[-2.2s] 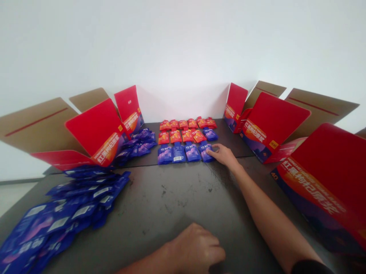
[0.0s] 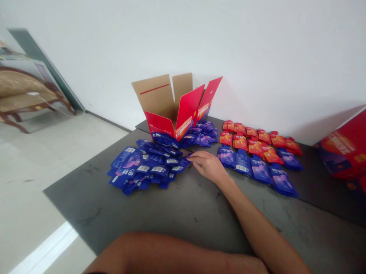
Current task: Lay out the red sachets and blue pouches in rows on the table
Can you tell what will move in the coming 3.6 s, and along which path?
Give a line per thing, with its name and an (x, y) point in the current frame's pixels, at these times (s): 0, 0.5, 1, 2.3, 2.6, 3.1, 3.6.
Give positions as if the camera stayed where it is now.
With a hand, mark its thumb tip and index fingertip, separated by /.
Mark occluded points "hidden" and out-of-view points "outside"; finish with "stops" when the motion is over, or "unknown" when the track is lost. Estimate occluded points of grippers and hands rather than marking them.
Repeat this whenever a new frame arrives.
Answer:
blue pouch: (182, 162) (265, 195) outside (317, 192) (305, 191) (303, 189) (307, 191)
right hand: (194, 161)/(187, 161) (281, 188)/(271, 188) outside/(304, 243) (323, 191)/(312, 201) (309, 191)/(302, 197) (308, 190)/(311, 195) (301, 203)/(304, 191)

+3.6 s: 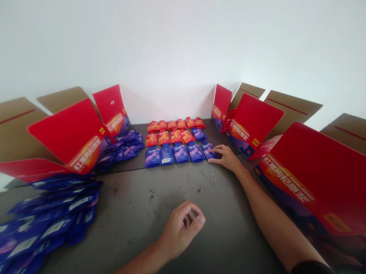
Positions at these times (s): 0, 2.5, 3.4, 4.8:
blue pouch: hidden (142, 165) (216, 147) (210, 148)
right hand: (209, 160)/(209, 151) (152, 163)/(154, 162) (222, 150)/(225, 151) (211, 152)/(214, 150)

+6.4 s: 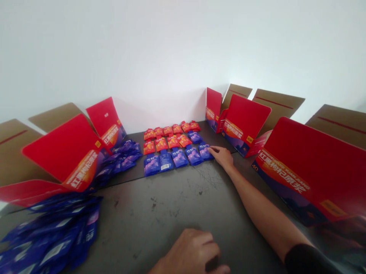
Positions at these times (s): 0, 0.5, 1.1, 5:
right hand: (208, 149)/(209, 148) (209, 149)/(208, 148) (209, 148)/(207, 148) (154, 182)/(159, 177)

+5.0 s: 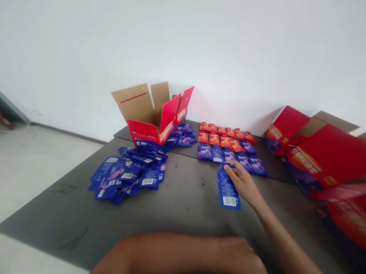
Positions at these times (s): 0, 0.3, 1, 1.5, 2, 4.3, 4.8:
blue pouch: (228, 189) (231, 189) (222, 185) (218, 186) (204, 177) stops
right hand: (223, 166)/(222, 165) (228, 176)/(227, 169) (217, 197)/(224, 183) (224, 185)/(218, 179) (211, 180)/(210, 173) (149, 179)/(160, 166) (159, 182)/(162, 167)

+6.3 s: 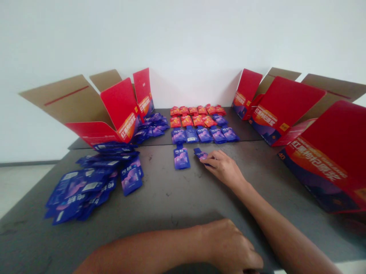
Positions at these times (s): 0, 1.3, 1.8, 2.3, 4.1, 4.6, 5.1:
blue pouch: (202, 157) (180, 157) stops
blue pouch: (132, 177) (132, 177) (132, 177) (132, 177) (138, 178) (194, 154) (203, 160)
right hand: (205, 165)/(201, 162) (179, 161)/(176, 160) (175, 165)/(175, 161) (173, 169)/(174, 162) (134, 179)/(143, 176) (196, 154)/(199, 159) (204, 157)/(206, 159)

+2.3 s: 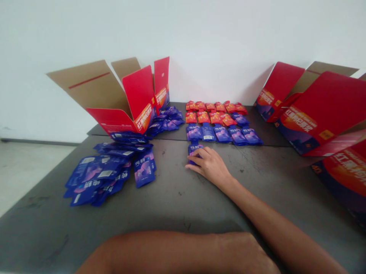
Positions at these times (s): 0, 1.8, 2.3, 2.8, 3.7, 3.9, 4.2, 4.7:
blue pouch: (144, 170) (151, 172) (214, 155) (220, 161) (214, 158) stops
right hand: (187, 167)/(189, 160) (147, 173)/(156, 170) (217, 155)/(217, 161) (222, 158)/(223, 161) (216, 158)/(220, 156) stops

